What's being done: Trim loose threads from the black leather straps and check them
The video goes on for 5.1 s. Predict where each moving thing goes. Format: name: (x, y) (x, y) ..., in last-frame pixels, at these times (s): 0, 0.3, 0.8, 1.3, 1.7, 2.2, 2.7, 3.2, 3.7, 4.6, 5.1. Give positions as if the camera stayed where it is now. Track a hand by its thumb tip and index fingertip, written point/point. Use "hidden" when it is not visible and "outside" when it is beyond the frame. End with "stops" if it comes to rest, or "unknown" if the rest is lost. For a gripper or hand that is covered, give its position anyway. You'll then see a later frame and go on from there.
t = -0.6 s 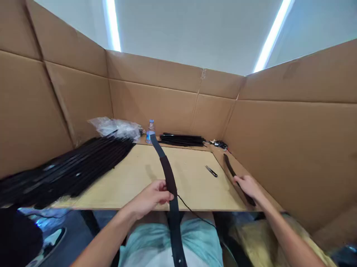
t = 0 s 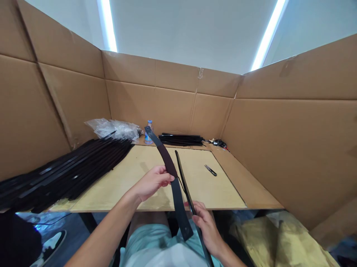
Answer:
plain black strap: (191, 205) (196, 196) (199, 188) (201, 169) (195, 173) stops
small black thread snips: (211, 171) (211, 171) (211, 171) (211, 170) (210, 169) (207, 167) (182, 180) (180, 180) (179, 178) (179, 175) (178, 175)
thin dark cord: (185, 191) (190, 197) (195, 186) (197, 176) (204, 180) stops
left hand: (176, 180)/(174, 177) (178, 178)/(177, 175) (176, 176)/(175, 174) (178, 168)/(179, 168) (176, 169)/(177, 169) stops
right hand: (192, 215)/(185, 213) (194, 206)/(191, 202) (198, 187)/(203, 195) (200, 174)/(202, 173) (205, 171)/(207, 167) (200, 169)/(202, 169) (176, 176)/(176, 186) (176, 177)/(175, 185) (174, 176)/(174, 181) (174, 174)/(175, 176) (173, 173)/(174, 177)

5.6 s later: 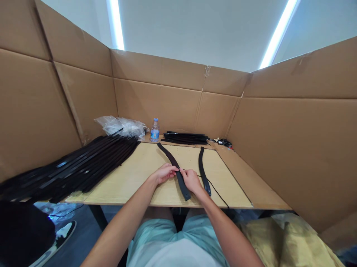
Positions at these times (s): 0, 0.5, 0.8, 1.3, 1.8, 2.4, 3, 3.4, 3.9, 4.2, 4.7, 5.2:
black strap with cord-wrapped middle: (177, 168) (177, 168) (177, 168) (177, 168) (177, 168) (179, 166) (177, 156) (179, 152) (177, 156) (176, 158) (173, 162) (171, 161)
small black thread snips: (184, 173) (184, 172) (183, 172) (185, 170) (195, 162) (192, 163) (197, 156) (199, 149) (194, 147) (190, 149) (188, 153) (187, 154)
thin dark cord: (210, 182) (210, 182) (210, 182) (196, 174) stops
left hand: (178, 166)/(179, 166) (177, 164)/(179, 165) (177, 164)/(179, 164) (177, 165)/(179, 165) (179, 167)/(180, 168) (184, 176)/(184, 167) (180, 157)/(178, 162) (181, 153)/(179, 159) (183, 163)/(182, 158) (184, 164)/(183, 160) (182, 166)/(182, 164) (180, 165)/(182, 164)
right hand: (178, 171)/(179, 174) (178, 170)/(179, 175) (178, 170)/(179, 174) (183, 165)/(182, 176) (185, 161)/(189, 166) (182, 163)/(184, 167) (185, 161)/(194, 162) (188, 154)/(198, 155) (186, 154)/(193, 152) (183, 155)/(190, 154) (181, 160)/(188, 157) (181, 163)/(188, 158)

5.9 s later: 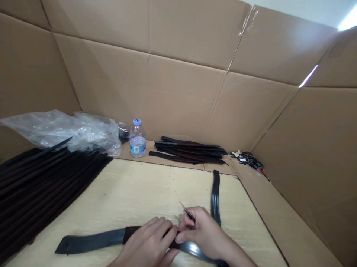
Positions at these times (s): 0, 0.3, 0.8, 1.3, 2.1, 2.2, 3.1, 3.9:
small black thread snips: (190, 216) (192, 212) (196, 236) (195, 241) stops
right hand: (178, 244)/(191, 229) (178, 234)/(191, 224) (194, 240)/(188, 233) (198, 246)/(188, 228) (196, 248)/(186, 231) (196, 248)/(185, 233) (198, 250)/(184, 242) (198, 250)/(184, 243)

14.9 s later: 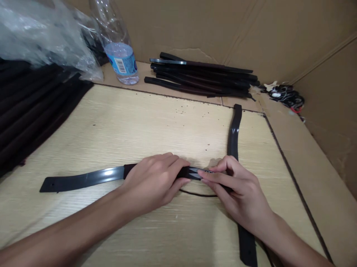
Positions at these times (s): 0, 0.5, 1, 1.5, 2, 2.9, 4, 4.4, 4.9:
left hand: (188, 178)/(188, 167) (188, 178)/(189, 168) (187, 177)/(186, 163) (185, 177)/(186, 158) (186, 177)/(185, 161) (187, 178)/(186, 161) stops
right hand: (210, 177)/(197, 174) (211, 177)/(198, 175) (208, 178)/(195, 175) (204, 176)/(193, 174) (209, 177)/(197, 172) (211, 176)/(198, 172) (201, 177)/(189, 172) (204, 179)/(190, 173) (206, 181)/(194, 178)

